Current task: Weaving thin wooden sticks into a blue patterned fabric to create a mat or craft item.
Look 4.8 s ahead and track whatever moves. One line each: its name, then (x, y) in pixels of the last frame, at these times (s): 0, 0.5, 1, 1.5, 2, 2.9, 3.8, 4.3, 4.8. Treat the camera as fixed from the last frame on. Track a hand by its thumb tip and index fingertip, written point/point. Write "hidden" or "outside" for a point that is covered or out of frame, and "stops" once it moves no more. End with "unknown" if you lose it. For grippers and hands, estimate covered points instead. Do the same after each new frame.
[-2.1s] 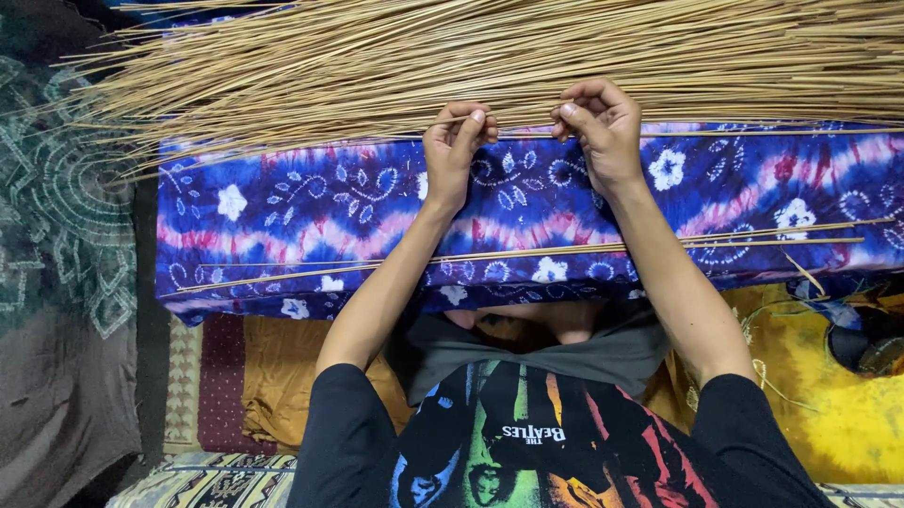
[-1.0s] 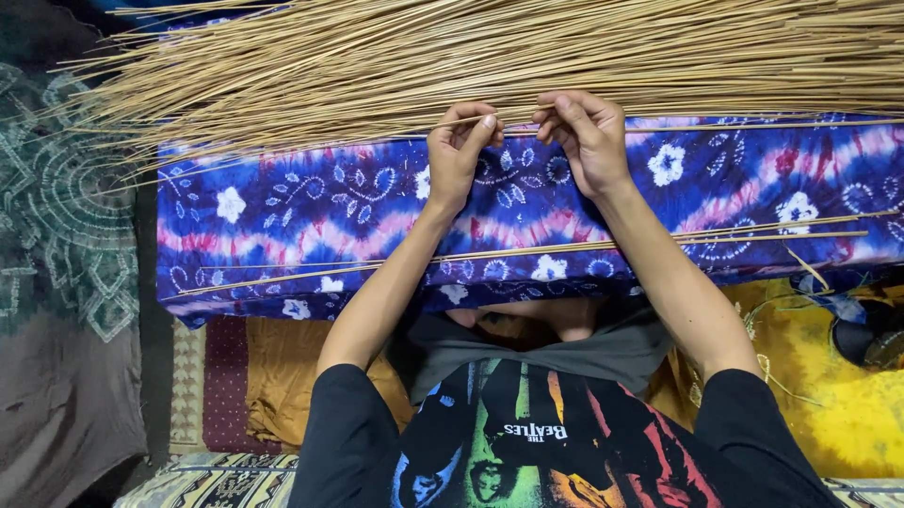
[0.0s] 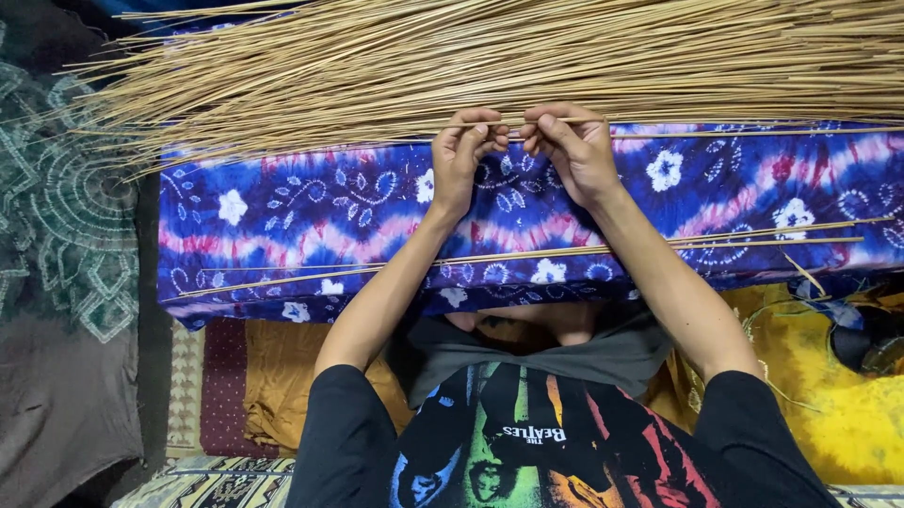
thin wooden stick: (346, 137) (348, 137) (347, 134) (348, 134) (349, 146) (342, 164) (342, 140) (340, 143) (350, 136)
right hand: (542, 116)/(527, 109) (542, 115)/(529, 109) (539, 117)/(526, 112) (542, 115)/(528, 110) (542, 116)/(532, 110) (560, 108)/(550, 106) (539, 121)/(539, 114) (548, 118)/(543, 114) (580, 96)/(578, 98)

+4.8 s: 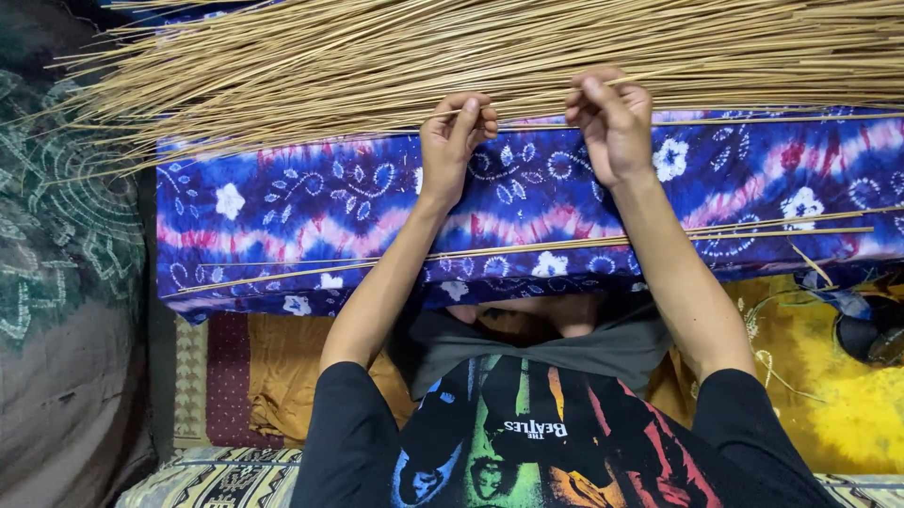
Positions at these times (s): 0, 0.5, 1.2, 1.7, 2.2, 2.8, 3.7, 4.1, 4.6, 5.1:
thin wooden stick: (346, 130) (352, 134) (353, 140) (351, 141) (352, 143) (350, 145) (345, 147) (346, 148) (348, 139) (350, 142)
left hand: (477, 107)/(488, 102) (486, 112)/(494, 107) (490, 118)/(490, 111) (491, 118)/(491, 112) (495, 119)/(496, 111) (500, 123)/(501, 113) (493, 121)/(495, 114) stops
right hand: (582, 86)/(580, 88) (557, 101)/(558, 98) (563, 101)/(568, 96) (565, 100)/(567, 95) (562, 102)/(564, 96) (553, 108)/(551, 103) (557, 107)/(556, 100) (562, 102)/(565, 97) (553, 107)/(557, 100) (553, 107)/(559, 99)

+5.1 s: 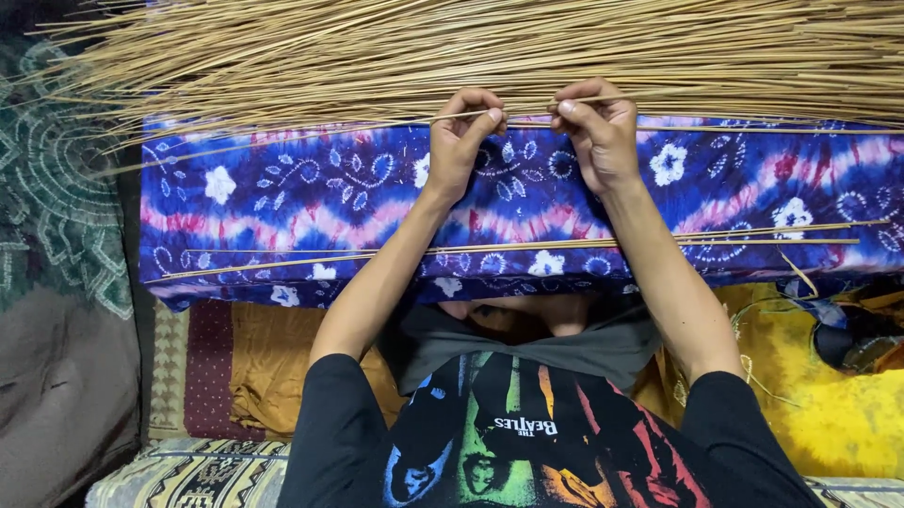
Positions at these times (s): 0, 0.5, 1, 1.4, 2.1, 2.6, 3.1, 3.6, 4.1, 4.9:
thin wooden stick: (353, 128) (356, 138) (356, 118) (357, 121) (354, 133) (358, 134) (358, 130) (357, 126) (348, 133) (307, 141)
right hand: (560, 104)/(566, 97) (556, 106)/(561, 99) (567, 102)/(572, 94) (571, 101)/(574, 94) (560, 104)/(562, 97) (587, 91)/(590, 83) (596, 87)/(595, 81) (574, 99)/(573, 90) (573, 95)/(568, 89) (563, 95)/(563, 94)

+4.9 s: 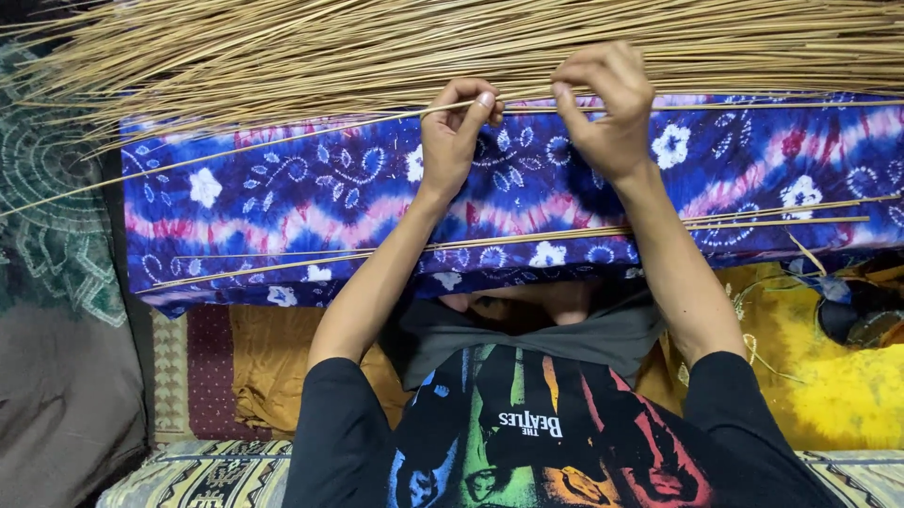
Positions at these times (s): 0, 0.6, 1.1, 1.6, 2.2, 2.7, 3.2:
thin wooden stick: (290, 138) (271, 119) (272, 124) (270, 123) (267, 127) (281, 138) (319, 123)
left hand: (490, 96)/(495, 93) (503, 105)/(507, 105) (494, 102)/(500, 99) (503, 108)/(509, 109) (499, 105)/(505, 103) (469, 88)/(476, 85) (476, 92)/(481, 87)
right hand: (559, 77)/(559, 77) (544, 101)/(546, 103) (549, 94)/(551, 95) (533, 101)/(537, 106) (558, 85)/(573, 110) (544, 97)/(543, 115) (584, 68)/(571, 71)

